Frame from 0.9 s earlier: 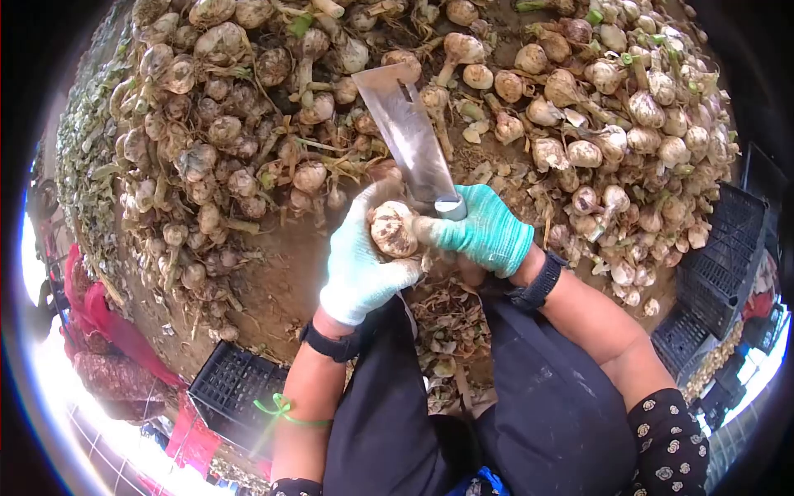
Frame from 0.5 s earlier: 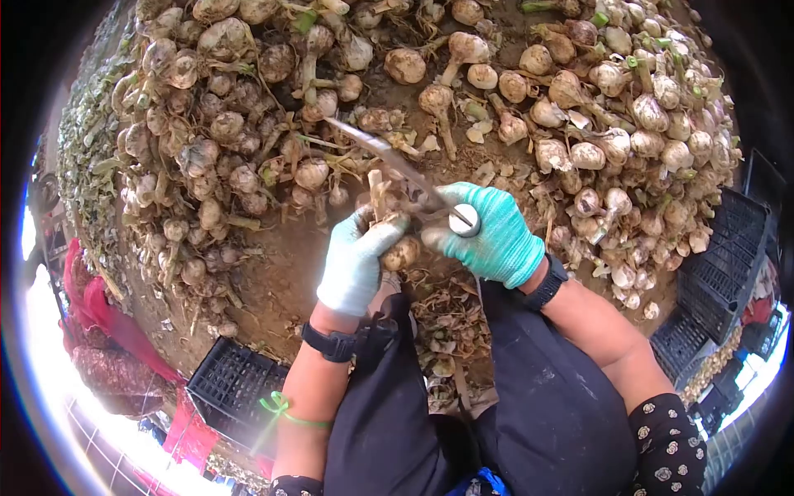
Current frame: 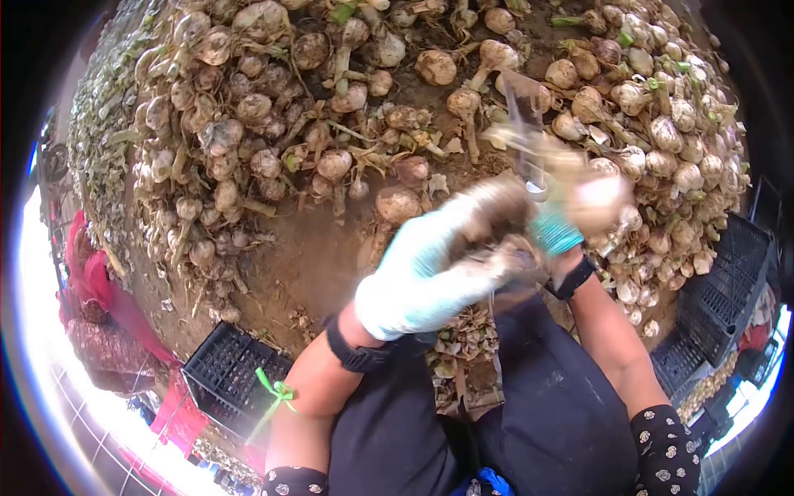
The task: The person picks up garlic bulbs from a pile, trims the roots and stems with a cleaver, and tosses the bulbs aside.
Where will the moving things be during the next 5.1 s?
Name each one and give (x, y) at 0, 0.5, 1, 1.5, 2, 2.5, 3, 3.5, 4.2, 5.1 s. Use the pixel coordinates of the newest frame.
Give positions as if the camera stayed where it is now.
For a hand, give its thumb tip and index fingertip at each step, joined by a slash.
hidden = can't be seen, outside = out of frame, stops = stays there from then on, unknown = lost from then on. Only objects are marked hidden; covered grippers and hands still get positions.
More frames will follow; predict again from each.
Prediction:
steel cleaver: (527, 134) (478, 156) (398, 238) (405, 260) (473, 131) (397, 285) (493, 133) (442, 160) (490, 134) (449, 172)
large garlic bulb: (397, 205) (379, 201) (405, 200) (408, 220) (441, 222) (412, 224) (434, 236) (419, 256) (732, 249) hidden
small garlic bulb: (334, 165) (334, 165) (334, 165) (334, 165) (334, 165) (334, 165) (334, 165) (334, 165) (334, 165) (431, 209)
left hand: (498, 250)/(503, 201) (402, 216)/(357, 181) (408, 222)/(400, 174) (408, 253)/(411, 212) (474, 271)/(431, 175) (398, 210)/(409, 186) (435, 227)/(417, 185) (428, 235)/(422, 216) (488, 259)/(450, 124) (436, 228)/(427, 193)
right hand: (505, 196)/(513, 185) (481, 215)/(490, 207) (471, 245)/(471, 233) (469, 239)/(468, 230) (466, 215)/(466, 221) (469, 256)/(470, 246) (472, 209)/(474, 214) (453, 247)/(457, 224) (487, 196)/(502, 192) (475, 220)/(487, 196)

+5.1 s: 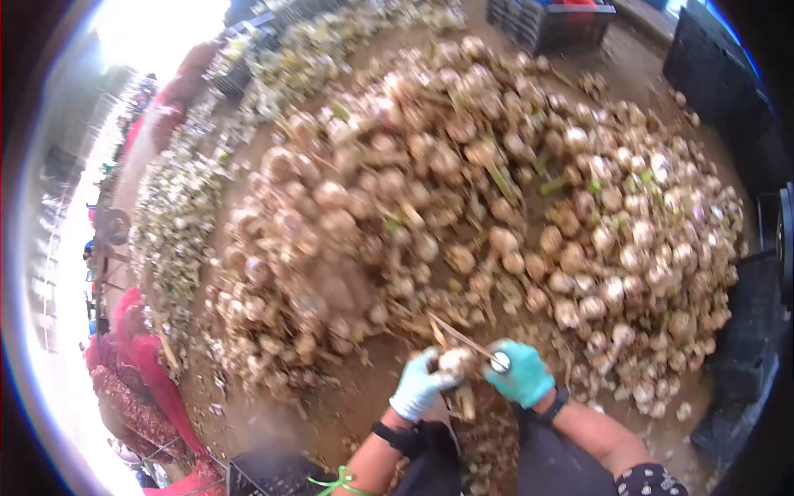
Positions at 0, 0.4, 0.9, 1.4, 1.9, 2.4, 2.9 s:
steel cleaver: (465, 340) (464, 341) (434, 394) (477, 315) (440, 377) (517, 310) (513, 306)
small garlic bulb: (455, 363) (452, 357) (447, 363) (464, 373) (445, 368) (689, 265) hidden
left hand: (458, 375)/(453, 353) (464, 375)/(450, 334) (441, 361)/(446, 348) (479, 392)/(456, 347) (453, 376)/(445, 360) (428, 325)/(406, 316) (397, 314)/(382, 317)
right hand: (483, 367)/(490, 352) (488, 369)/(493, 353) (487, 383)/(483, 375) (473, 371)/(476, 366) (484, 372)/(481, 357) (517, 345)/(528, 341) (509, 346)/(516, 340)

